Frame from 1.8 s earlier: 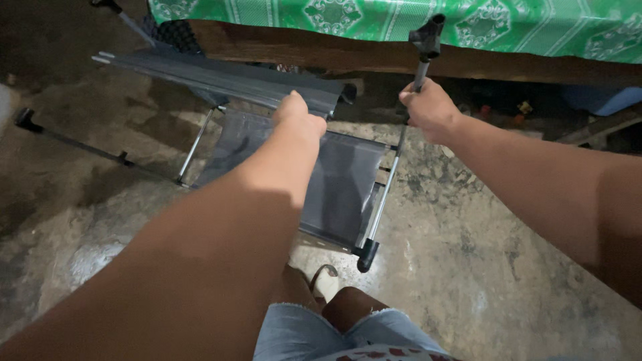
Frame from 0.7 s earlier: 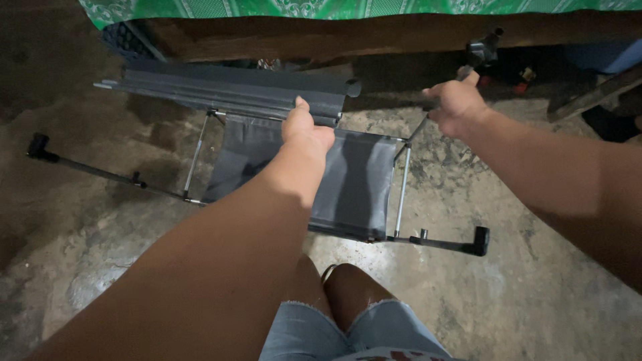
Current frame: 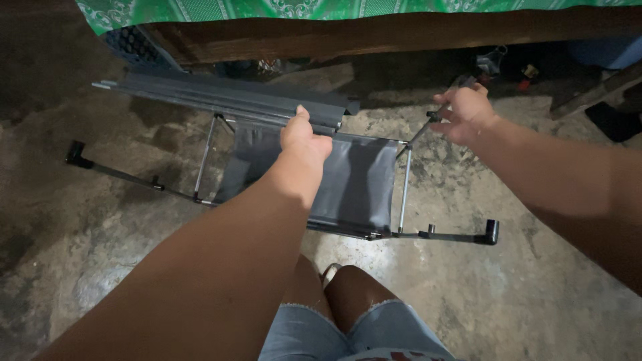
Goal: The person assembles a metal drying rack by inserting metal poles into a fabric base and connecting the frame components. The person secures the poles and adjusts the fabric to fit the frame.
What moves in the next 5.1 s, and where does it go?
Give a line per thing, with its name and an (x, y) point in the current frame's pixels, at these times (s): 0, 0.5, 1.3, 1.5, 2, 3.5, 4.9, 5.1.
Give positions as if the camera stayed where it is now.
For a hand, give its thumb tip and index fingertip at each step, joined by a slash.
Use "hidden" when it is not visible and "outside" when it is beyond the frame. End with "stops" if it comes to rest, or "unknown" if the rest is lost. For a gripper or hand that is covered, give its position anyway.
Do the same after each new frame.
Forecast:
gray fabric panel with side poles: (233, 97) (240, 104) (217, 86) (209, 86) (208, 95) outside outside outside
left hand: (300, 109)/(301, 109) (303, 113)/(304, 114) (291, 101)/(280, 111) (289, 97)/(279, 108) (296, 110)/(279, 112) (265, 50)/(261, 41) outside outside
right hand: (439, 102)/(471, 83) (420, 95)/(418, 87) (318, 75)/(309, 61) (288, 91)/(282, 83) (269, 114)/(270, 105) (332, 0)/outside outside outside

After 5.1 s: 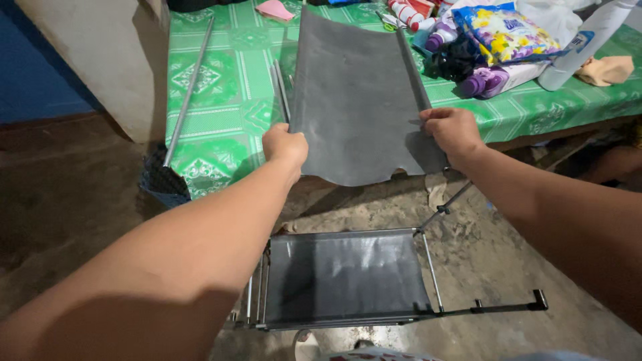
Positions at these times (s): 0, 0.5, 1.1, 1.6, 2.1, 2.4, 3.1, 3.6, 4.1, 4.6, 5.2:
gray fabric panel with side poles: (359, 100) (367, 98) (369, 100) (355, 97) (354, 97) (347, 96) stops
long gray metal pole: (192, 86) (192, 86) (192, 86) (192, 86) (192, 86) (192, 86) (192, 86) (192, 86) (192, 86) (192, 86) (177, 112)
left hand: (299, 138)/(296, 131) (315, 139)/(301, 131) (324, 149)/(316, 129) (324, 147)/(318, 134) (337, 162)/(319, 136) (334, 153)/(315, 129) (333, 147)/(303, 128) (324, 144)/(304, 121) (286, 143)/(267, 119) (238, 145)/(214, 123) (205, 150)/(180, 147)
right hand: (426, 129)/(420, 117) (432, 120)/(425, 112) (433, 117)/(423, 108) (417, 126)/(409, 104) (416, 134)/(408, 110) (409, 126)/(403, 106) (394, 140)/(378, 126) (378, 131)/(369, 114) (340, 129)/(340, 105) (311, 138)/(311, 114) (296, 145)/(295, 123)

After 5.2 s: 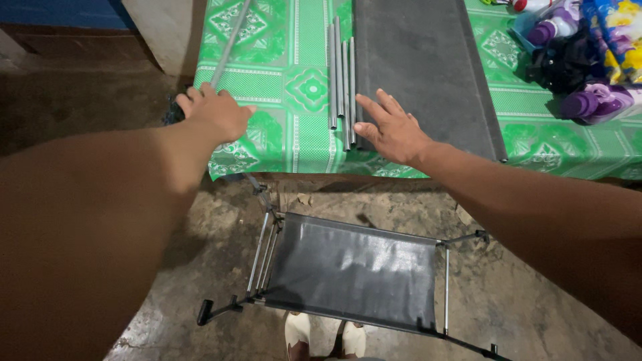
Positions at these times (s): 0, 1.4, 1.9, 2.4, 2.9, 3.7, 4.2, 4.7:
long gray metal pole: (226, 55) (335, 66) (337, 66) stops
left hand: (249, 108)/(222, 98) (333, 122)/(333, 82) (340, 122)/(342, 83) (346, 135)/(348, 92) (353, 159)/(353, 113) (348, 196)/(352, 150) (362, 211)/(366, 164) (406, 242)/(408, 197)
right hand: (358, 128)/(361, 99) (397, 149)/(396, 123) (401, 149)/(400, 124) (407, 152)/(409, 121) (418, 165)/(421, 132) (436, 210)/(443, 174) (456, 233)/(460, 196) (499, 281)/(499, 241)

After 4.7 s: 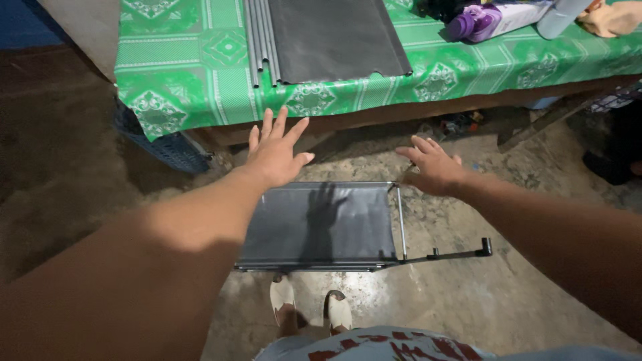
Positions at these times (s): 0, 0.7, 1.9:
left hand: (310, 158)/(306, 120) (350, 180)/(348, 145) (364, 204)/(359, 167)
right hand: (401, 184)/(399, 153) (450, 248)/(441, 220) (457, 247)/(454, 233)

